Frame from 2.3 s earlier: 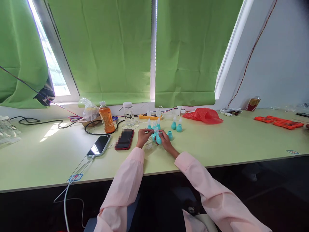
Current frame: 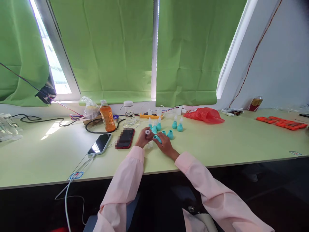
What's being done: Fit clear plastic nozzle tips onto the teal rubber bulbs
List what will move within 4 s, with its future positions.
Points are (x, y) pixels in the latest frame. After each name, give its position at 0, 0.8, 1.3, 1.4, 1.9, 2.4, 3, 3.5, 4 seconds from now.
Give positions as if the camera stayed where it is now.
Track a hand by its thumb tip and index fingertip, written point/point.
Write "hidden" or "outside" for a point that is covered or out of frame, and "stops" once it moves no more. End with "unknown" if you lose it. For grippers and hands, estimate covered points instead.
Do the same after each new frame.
teal rubber bulb: (150, 127) (150, 127) (150, 123) (150, 122) (150, 118) (157, 122) (160, 144) (159, 137) (160, 140)
clear plastic nozzle tip: (150, 121) (150, 121) (149, 116) (148, 116) (147, 111) (149, 122) (152, 146) (152, 139) (152, 142)
clear plastic connector tube: hidden hidden hidden hidden hidden (154, 127) (156, 151) (157, 144) (157, 147)
left hand: (149, 126)/(151, 129) (153, 138)/(151, 134) (151, 119)/(148, 116) (153, 118)/(151, 116) (150, 112)/(149, 109) (153, 125)/(153, 124) (153, 151)/(157, 151) (152, 146)/(157, 142) (153, 147)/(155, 147)
right hand: (154, 139)/(154, 138) (158, 135)/(160, 136) (158, 137)/(159, 136) (157, 137)/(158, 136) (158, 130)/(160, 125) (154, 132)/(153, 123) (158, 155)/(157, 151) (160, 147)/(157, 143) (159, 150)/(158, 147)

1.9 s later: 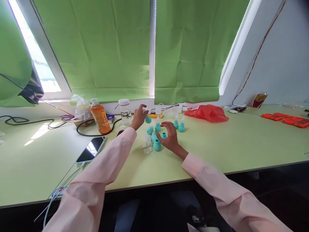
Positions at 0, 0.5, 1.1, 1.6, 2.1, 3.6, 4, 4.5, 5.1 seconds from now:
teal rubber bulb: (148, 119) (158, 129) (161, 151) (160, 143) (161, 147) (157, 145) (158, 144) stops
clear plastic nozzle tip: (144, 111) (146, 125) (151, 152) (151, 143) (151, 146) (149, 140) (149, 140) (149, 139) (145, 130)
clear plastic connector tube: hidden (153, 130) (156, 156) (156, 148) (156, 152) (153, 147) (154, 146) (153, 145) (155, 143)
left hand: (148, 111)/(147, 108) (151, 128)/(151, 126) (152, 157)/(156, 157) (151, 151)/(156, 146) (153, 152)/(155, 151) (149, 150)/(152, 149) (149, 148)/(153, 145) (150, 148)/(151, 150) (145, 135)/(145, 135)
right hand: (158, 132)/(160, 127) (153, 136)/(152, 125) (159, 161)/(156, 157) (160, 151)/(157, 147) (160, 155)/(158, 151) (156, 145)/(159, 150) (157, 145)/(159, 149) (155, 146)/(160, 149) (159, 143)/(161, 147)

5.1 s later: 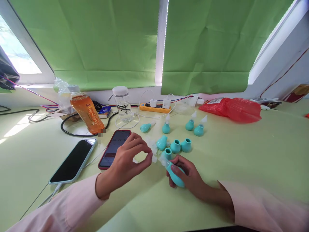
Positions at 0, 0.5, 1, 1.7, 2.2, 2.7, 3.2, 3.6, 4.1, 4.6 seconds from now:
teal rubber bulb: (177, 176) (179, 175) (182, 172) (182, 175) (190, 177) (190, 187) (187, 128) (179, 135) stops
teal rubber bulb: (166, 128) (166, 128) (166, 128) (166, 128) (166, 128) (166, 128) (166, 128) (166, 128) (165, 127) (184, 180)
clear plastic nozzle tip: (168, 118) (168, 118) (168, 118) (168, 118) (168, 118) (168, 118) (168, 118) (168, 118) (166, 116) (170, 174)
clear plastic connector tube: (165, 162) (165, 165) (168, 163) (167, 167) (170, 170) (175, 196) (166, 167) (165, 161) (166, 164) hidden
left hand: (151, 153)/(152, 154) (138, 167)/(138, 173) (143, 154)/(147, 155) (134, 157)/(131, 163) (183, 172)/(168, 183) (180, 183)/(168, 201) (168, 171)/(162, 166) (163, 164)/(159, 167) (166, 169)/(161, 171) (169, 175)/(163, 175)
right hand: (172, 165)/(175, 169) (171, 169)/(172, 168) (174, 168)/(174, 165) (173, 172)/(172, 166) (176, 185)/(177, 172) (187, 204)/(180, 199) (185, 127)/(182, 123) (176, 133)/(176, 127) (163, 120)/(166, 122) (175, 182)/(170, 174)

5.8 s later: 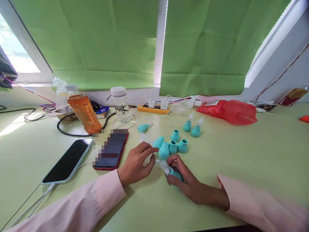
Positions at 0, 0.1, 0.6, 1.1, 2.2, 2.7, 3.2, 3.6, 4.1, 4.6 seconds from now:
teal rubber bulb: (176, 177) (175, 177) (176, 175) (174, 172) (175, 174) (174, 175) (177, 173) (179, 169) (176, 166) (176, 180)
clear plastic nozzle tip: (163, 165) (162, 164) (164, 163) hidden (164, 164) (165, 161) (165, 158) hidden hidden hidden
clear plastic connector tube: (167, 169) (165, 168) (166, 165) hidden hidden hidden (168, 162) (170, 154) (162, 162) (161, 181)
left hand: (155, 156)/(160, 151) (160, 166)/(166, 158) (161, 165)/(164, 167) (161, 172)/(156, 179) (162, 166)/(161, 166) (159, 165)/(158, 167) (160, 162)/(160, 165) (156, 155)/(156, 156) (158, 156)/(158, 157) (167, 165)/(152, 181)
right hand: (167, 177)/(167, 167) (166, 174)/(167, 168) (165, 168)/(167, 166) (163, 172)/(165, 170) (164, 169)/(169, 167) (164, 169)/(168, 169) (169, 164)/(172, 163) (174, 157)/(177, 159) (164, 171)/(166, 162) (168, 191)/(174, 177)

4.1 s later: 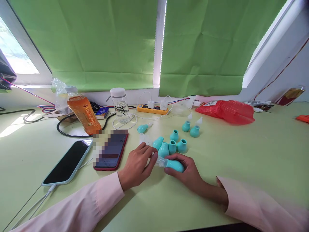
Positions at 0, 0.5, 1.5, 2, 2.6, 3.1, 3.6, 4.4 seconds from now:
teal rubber bulb: (175, 166) (176, 180) (161, 132) stops
teal rubber bulb: (142, 129) (142, 129) (142, 129) (140, 125) (161, 176) (169, 176) (176, 186) (178, 187)
clear plastic nozzle tip: (151, 125) (151, 125) (151, 125) (161, 139) (181, 166) (176, 150) (165, 156) (163, 157)
clear plastic connector tube: (162, 162) (161, 181) (165, 167) (167, 168) hidden hidden hidden hidden
clear plastic connector tube: hidden hidden hidden hidden (175, 168) (173, 158) (168, 165) (167, 166)
left hand: (157, 156)/(157, 157) (167, 165)/(152, 181) (160, 171)/(161, 165) (162, 174)/(163, 163) (168, 179)/(166, 168) (171, 188)/(165, 168) (165, 169)/(167, 171) (158, 171)/(167, 166)
right hand: (164, 171)/(166, 163) (168, 190)/(174, 177) (155, 130)/(158, 126) (146, 126)/(144, 124) (169, 180)/(162, 157) (174, 162)/(163, 161) (172, 169)/(166, 176) (171, 163)/(167, 175)

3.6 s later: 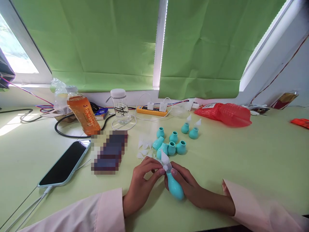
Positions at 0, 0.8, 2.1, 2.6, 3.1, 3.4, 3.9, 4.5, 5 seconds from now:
teal rubber bulb: (175, 187) (177, 187) (176, 187) (177, 188) (179, 185) (181, 176) (176, 182) (176, 179) (173, 186)
clear plastic nozzle tip: (164, 157) (162, 158) (163, 159) (163, 159) (161, 158) (166, 149) (160, 160) (154, 166) (150, 151)
clear plastic connector tube: (167, 166) (166, 167) (166, 166) (167, 167) (166, 167) (170, 157) (165, 168) (164, 174) (162, 168)
left hand: (164, 170)/(166, 172) (158, 171)/(166, 167) (160, 169)/(165, 175) (160, 172)/(163, 176) (161, 168)/(163, 171) (154, 152)/(154, 154) (151, 150)/(154, 151) (157, 153)/(149, 172) (152, 153)/(153, 145)
right hand: (171, 169)/(166, 177) (170, 164)/(166, 176) (169, 165)/(167, 177) (168, 168)/(167, 178) (170, 164)/(167, 176) (175, 156)/(170, 167) (166, 174)/(167, 180) (164, 184)/(165, 186) (166, 169)/(163, 181)

